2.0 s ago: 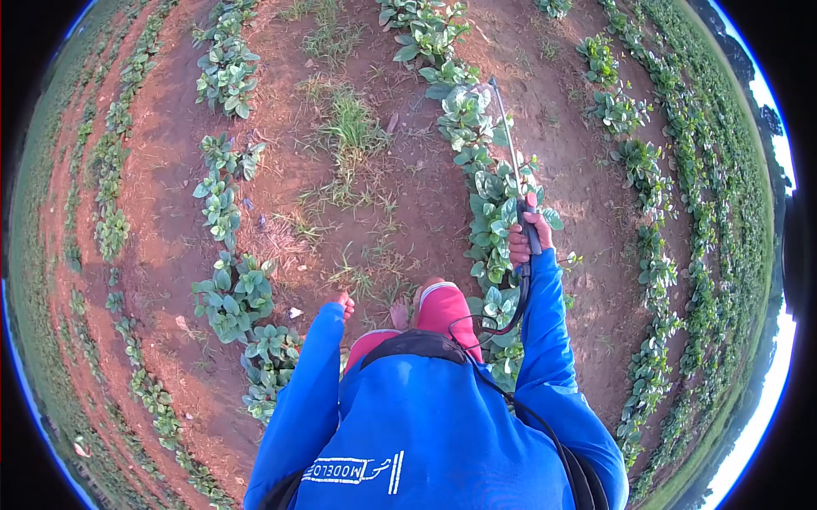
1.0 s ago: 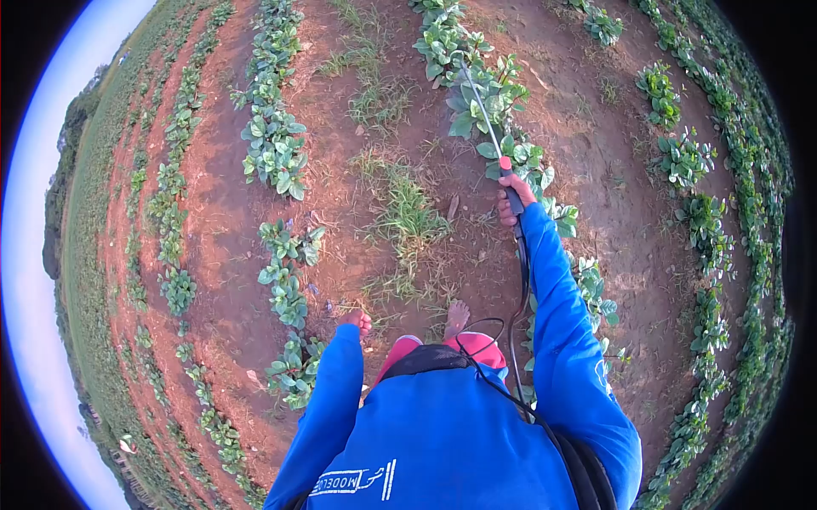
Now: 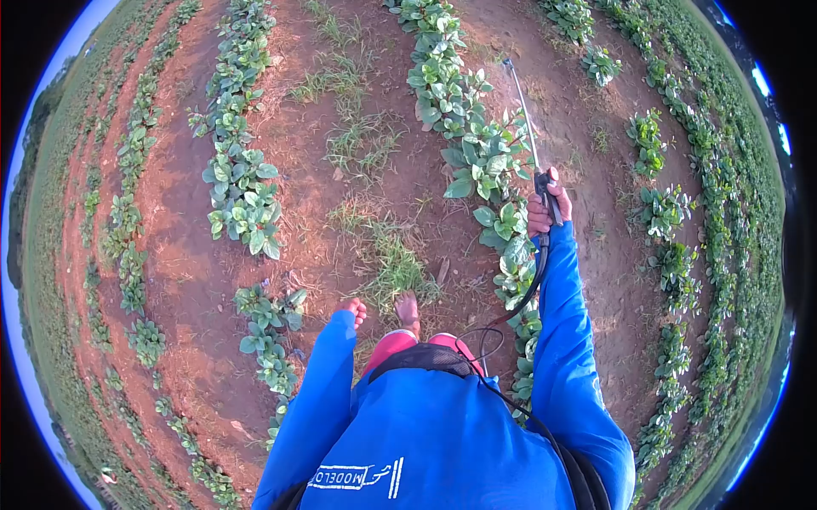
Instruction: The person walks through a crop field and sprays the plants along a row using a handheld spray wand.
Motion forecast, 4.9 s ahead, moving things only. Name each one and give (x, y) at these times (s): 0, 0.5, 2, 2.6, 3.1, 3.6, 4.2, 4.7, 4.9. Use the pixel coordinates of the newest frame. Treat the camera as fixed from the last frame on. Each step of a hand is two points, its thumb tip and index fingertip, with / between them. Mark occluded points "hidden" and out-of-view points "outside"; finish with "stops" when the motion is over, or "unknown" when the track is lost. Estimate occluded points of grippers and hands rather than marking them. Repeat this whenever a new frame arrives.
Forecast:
metal spray wand with grey and red handle: (534, 150) (460, 139) outside outside outside outside outside outside outside
left hand: (357, 297)/(363, 309) (338, 286)/(343, 297) (322, 126)/(327, 133) (299, 98)/(303, 106) (313, 82)/(316, 87) (309, 37)/(311, 39) (307, 43)/(310, 47) (309, 4)/(311, 7) (302, 5)/(304, 7)
right hand: (555, 186)/(545, 203) (482, 177)/(480, 193) outside/(453, 5) (424, 0)/(428, 5) (397, 3)/(404, 14) outside outside outside outside

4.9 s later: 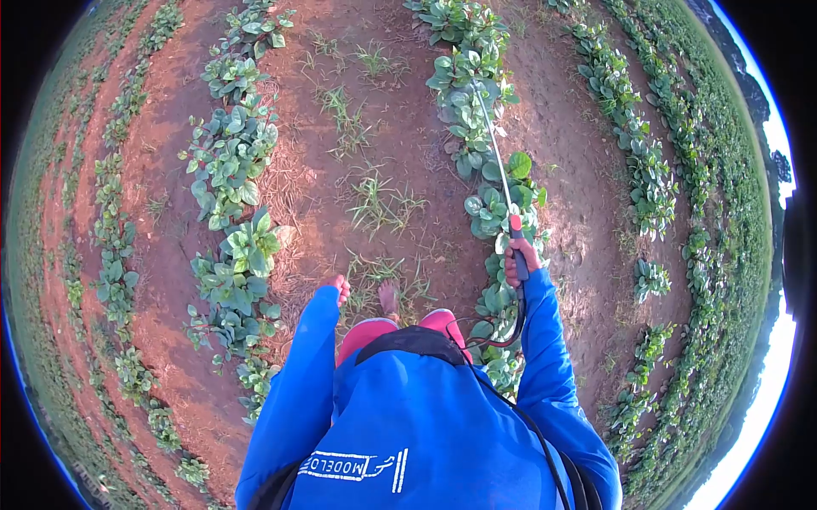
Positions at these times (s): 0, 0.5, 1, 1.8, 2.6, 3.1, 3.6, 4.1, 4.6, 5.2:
metal spray wand with grey and red handle: (503, 180) (524, 99) (476, 60) (527, 5) outside outside outside outside outside outside
left hand: (343, 276)/(348, 286) (316, 281)/(322, 290) (325, 184)/(331, 195) (314, 147)/(318, 156) (331, 40)/(332, 47) (313, 42)/(315, 48) (322, 4)/(324, 10) outside outside unknown
right hand: (513, 239)/(511, 255) (533, 118)/(528, 133) (490, 98)/(490, 110) (541, 15)/(531, 18) outside/(426, 3) outside outside outside outside outside

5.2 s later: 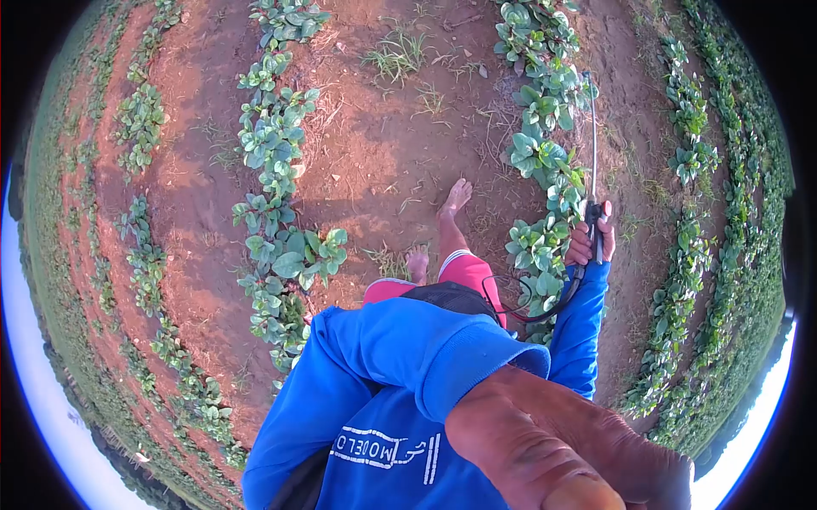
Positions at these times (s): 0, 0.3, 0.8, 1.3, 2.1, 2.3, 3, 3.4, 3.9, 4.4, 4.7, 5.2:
metal spray wand with grey and red handle: (594, 172) (629, 137) (575, 73) (617, 24) outside outside outside outside hidden hidden hidden hidden
right hand: (605, 221)/(589, 230) (628, 175)/(617, 182) (584, 131)/(584, 143) (626, 50)/(618, 53) outside outside outside outside unknown

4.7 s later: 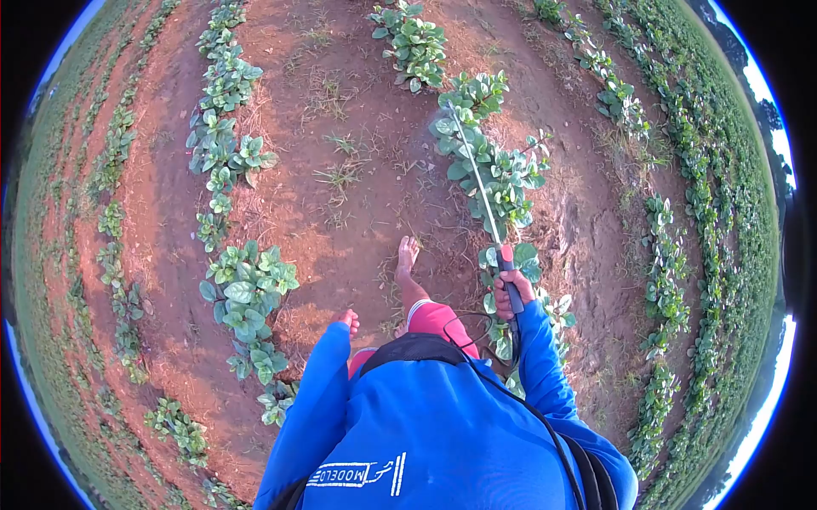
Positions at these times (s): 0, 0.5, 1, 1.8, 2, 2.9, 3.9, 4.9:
metal spray wand with grey and red handle: (488, 210) (532, 87) (479, 90) outside outside outside outside outside
left hand: (352, 309)/(356, 317) (324, 252)/(326, 257) (325, 230)/(328, 235) (310, 124)/(313, 131) (306, 113)/(308, 121) (274, 84)/(275, 87) (265, 44)/(267, 47) (261, 9)/(262, 12)
right hand: (505, 273)/(503, 285) (544, 107)/(537, 118) (491, 135)/(495, 148) (432, 5)/(428, 11) (417, 1)/(413, 7) outside outside outside

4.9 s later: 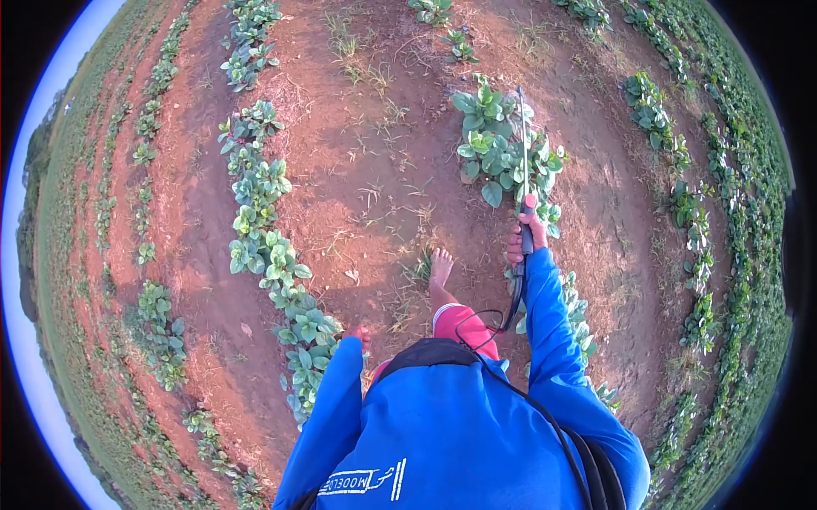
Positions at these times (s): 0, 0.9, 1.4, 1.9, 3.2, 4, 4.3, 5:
metal spray wand with grey and red handle: (526, 177) (455, 44) outside outside outside outside outside outside
left hand: (363, 329)/(366, 331) (340, 209)/(342, 214) (311, 111)/(312, 116) (306, 113)/(308, 118) (314, 19)/(315, 23) (302, 10)/(303, 12) outside outside
right hand: (524, 214)/(521, 232) (463, 71)/(463, 83) (436, 3)/(428, 9) outside outside outside outside outside

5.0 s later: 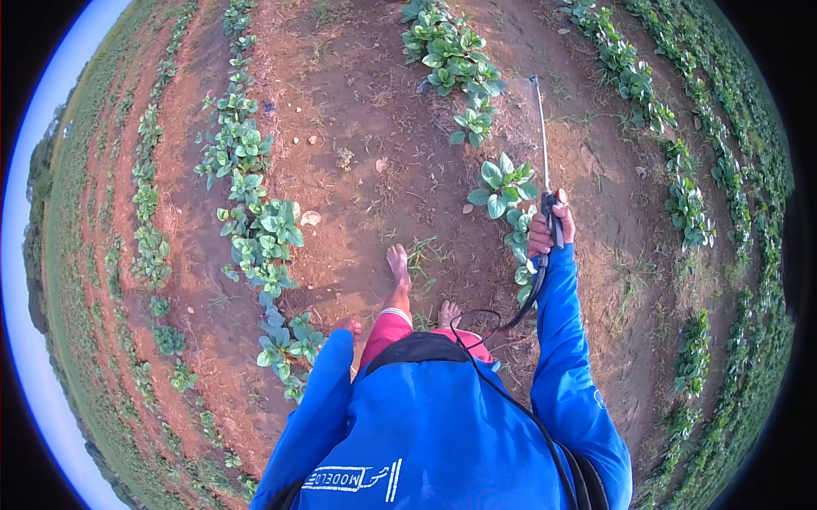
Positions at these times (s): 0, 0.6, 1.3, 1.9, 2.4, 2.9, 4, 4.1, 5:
metal spray wand with grey and red handle: (545, 166) (421, 87) (430, 8) outside outside outside outside outside outside
left hand: (354, 320)/(358, 325) (327, 213)/(330, 220) (305, 185)/(307, 188) (299, 105)/(300, 109) (303, 83)/(306, 87) (289, 63)/(291, 66) (284, 12)/(285, 14) (287, 6)/(288, 8) outside
right hand: (560, 206)/(549, 221) (435, 139)/(442, 150) (442, 26)/(432, 35) (415, 21)/(413, 28) outside outside outside outside outside

